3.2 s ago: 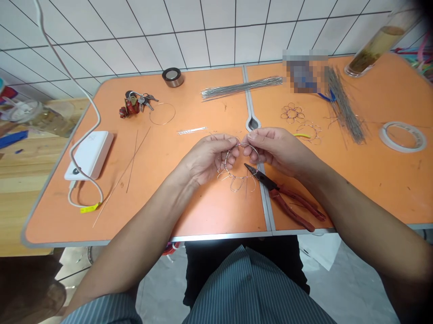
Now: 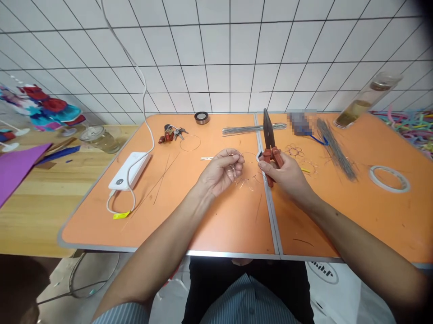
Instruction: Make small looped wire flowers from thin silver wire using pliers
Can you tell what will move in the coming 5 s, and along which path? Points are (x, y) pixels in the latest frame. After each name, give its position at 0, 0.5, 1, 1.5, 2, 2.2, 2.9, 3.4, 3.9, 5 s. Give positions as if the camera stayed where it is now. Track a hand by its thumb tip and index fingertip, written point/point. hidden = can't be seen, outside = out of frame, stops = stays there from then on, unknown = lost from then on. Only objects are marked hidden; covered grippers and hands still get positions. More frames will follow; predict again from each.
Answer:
red-handled needle-nose pliers: (271, 150) (279, 148) (279, 148) (267, 159) (267, 158) stops
looped silver wire flower: (248, 172) (253, 174) (253, 173) (246, 168) (244, 164) (243, 164) (244, 161) (245, 161) stops
left hand: (243, 157)/(237, 156) (251, 161)/(245, 163) (249, 157)/(242, 161) (235, 149)/(233, 153) (230, 147)/(229, 150) (229, 148)/(229, 149) (230, 147)/(229, 149) (232, 147)/(231, 149) (235, 147)/(234, 151) (237, 148)/(234, 152)
right hand: (257, 160)/(262, 158) (263, 163)/(270, 157) (270, 155)/(270, 158) (272, 162)/(263, 156) (275, 160)/(265, 147) (276, 160)/(266, 145) (273, 159)/(268, 144) (277, 157)/(269, 141) (277, 154)/(269, 146) (278, 154)/(266, 146)

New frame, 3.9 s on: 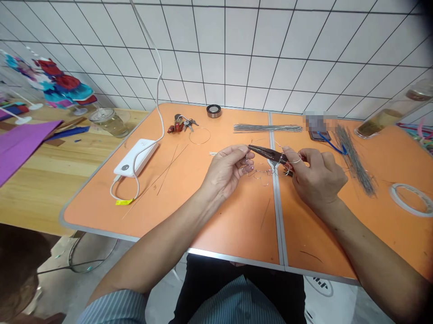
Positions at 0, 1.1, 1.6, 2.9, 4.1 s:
red-handled needle-nose pliers: (283, 160) (283, 160) (282, 161) (276, 173) (278, 174)
looped silver wire flower: (259, 165) (261, 165) (260, 167) (257, 166) (255, 173)
right hand: (292, 159)/(285, 149) (293, 158)/(282, 149) (288, 161)/(278, 151) (273, 180)/(275, 188) (276, 184)/(276, 191)

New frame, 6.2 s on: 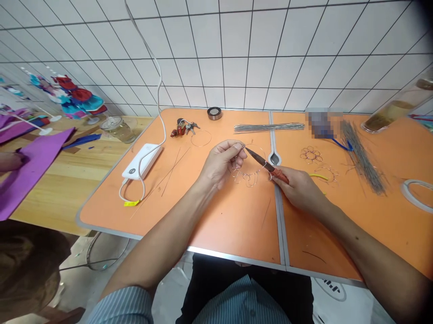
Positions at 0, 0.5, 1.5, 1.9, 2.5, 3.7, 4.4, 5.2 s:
red-handled needle-nose pliers: (272, 170) (278, 166) (278, 164) (278, 164) (278, 164) (276, 168) (274, 172) (271, 172)
right hand: (271, 176)/(271, 182) (285, 168)/(277, 157) (288, 167)/(280, 153) (286, 168)/(279, 156) (286, 168)/(280, 153) (282, 169)/(275, 157) (276, 174)/(270, 163) (276, 178)/(270, 179)

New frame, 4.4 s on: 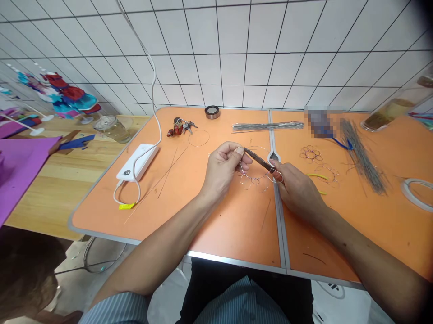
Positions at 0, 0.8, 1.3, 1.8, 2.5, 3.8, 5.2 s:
red-handled needle-nose pliers: (274, 172) (271, 173) (270, 174) (271, 176) (271, 173) (279, 166) (286, 166)
looped silver wire flower: (256, 171) (255, 172) (255, 172) (255, 172) (253, 170) (255, 173) (248, 184)
left hand: (246, 147)/(244, 155) (244, 149)/(243, 156) (246, 147)/(244, 155) (245, 148)/(243, 157) (242, 147)/(240, 153) (250, 151)/(244, 157) (256, 159)/(247, 163)
right hand: (276, 174)/(270, 163) (276, 179)/(269, 179) (270, 176)/(271, 184) (268, 179)/(272, 186) (270, 180)/(275, 188) (287, 167)/(278, 153) (293, 166)/(279, 149)

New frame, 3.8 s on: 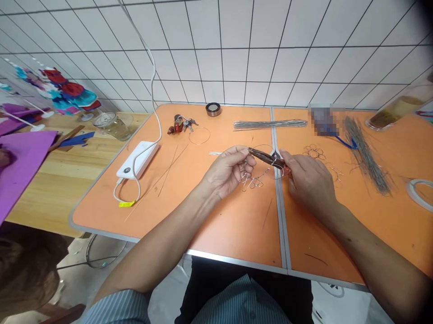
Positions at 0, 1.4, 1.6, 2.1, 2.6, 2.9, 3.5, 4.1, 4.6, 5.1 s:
red-handled needle-nose pliers: (281, 165) (288, 165) (288, 165) (279, 172) (281, 176) (281, 177) (281, 178) (280, 168) (286, 164) (287, 164)
looped silver wire flower: (256, 172) (249, 184) (250, 183) (250, 175) (250, 180) (250, 181) (251, 179) (253, 174) stops
left hand: (251, 150)/(246, 155) (258, 158)/(249, 162) (256, 155)/(248, 160) (251, 143)/(244, 150) (253, 146)/(246, 151) (254, 148)/(247, 153) (254, 144)/(245, 151) (250, 140)/(243, 148) (252, 142)/(245, 149) (250, 144)/(243, 150)
right hand: (289, 166)/(281, 152) (295, 165)/(281, 147) (296, 165)/(282, 147) (275, 181)/(276, 188) (274, 188)/(276, 195) (274, 191)/(278, 197) (277, 190)/(264, 186) (282, 172)/(271, 162) (293, 167)/(282, 149) (293, 166)/(282, 149)

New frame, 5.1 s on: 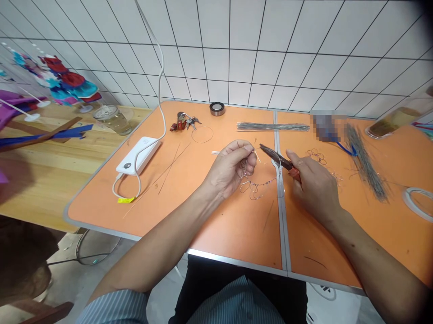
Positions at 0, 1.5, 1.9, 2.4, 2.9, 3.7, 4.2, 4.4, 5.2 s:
red-handled needle-nose pliers: (290, 167) (286, 169) (283, 173) (283, 174) (283, 175) (283, 176) (287, 169) (289, 169) (291, 165)
right hand: (296, 169)/(286, 152) (291, 172)/(281, 155) (287, 175)/(277, 157) (285, 178)/(276, 159) (283, 181)/(275, 162) (285, 180)/(275, 165) (296, 172)/(284, 153) (295, 172)/(286, 152) (282, 171)/(278, 165)

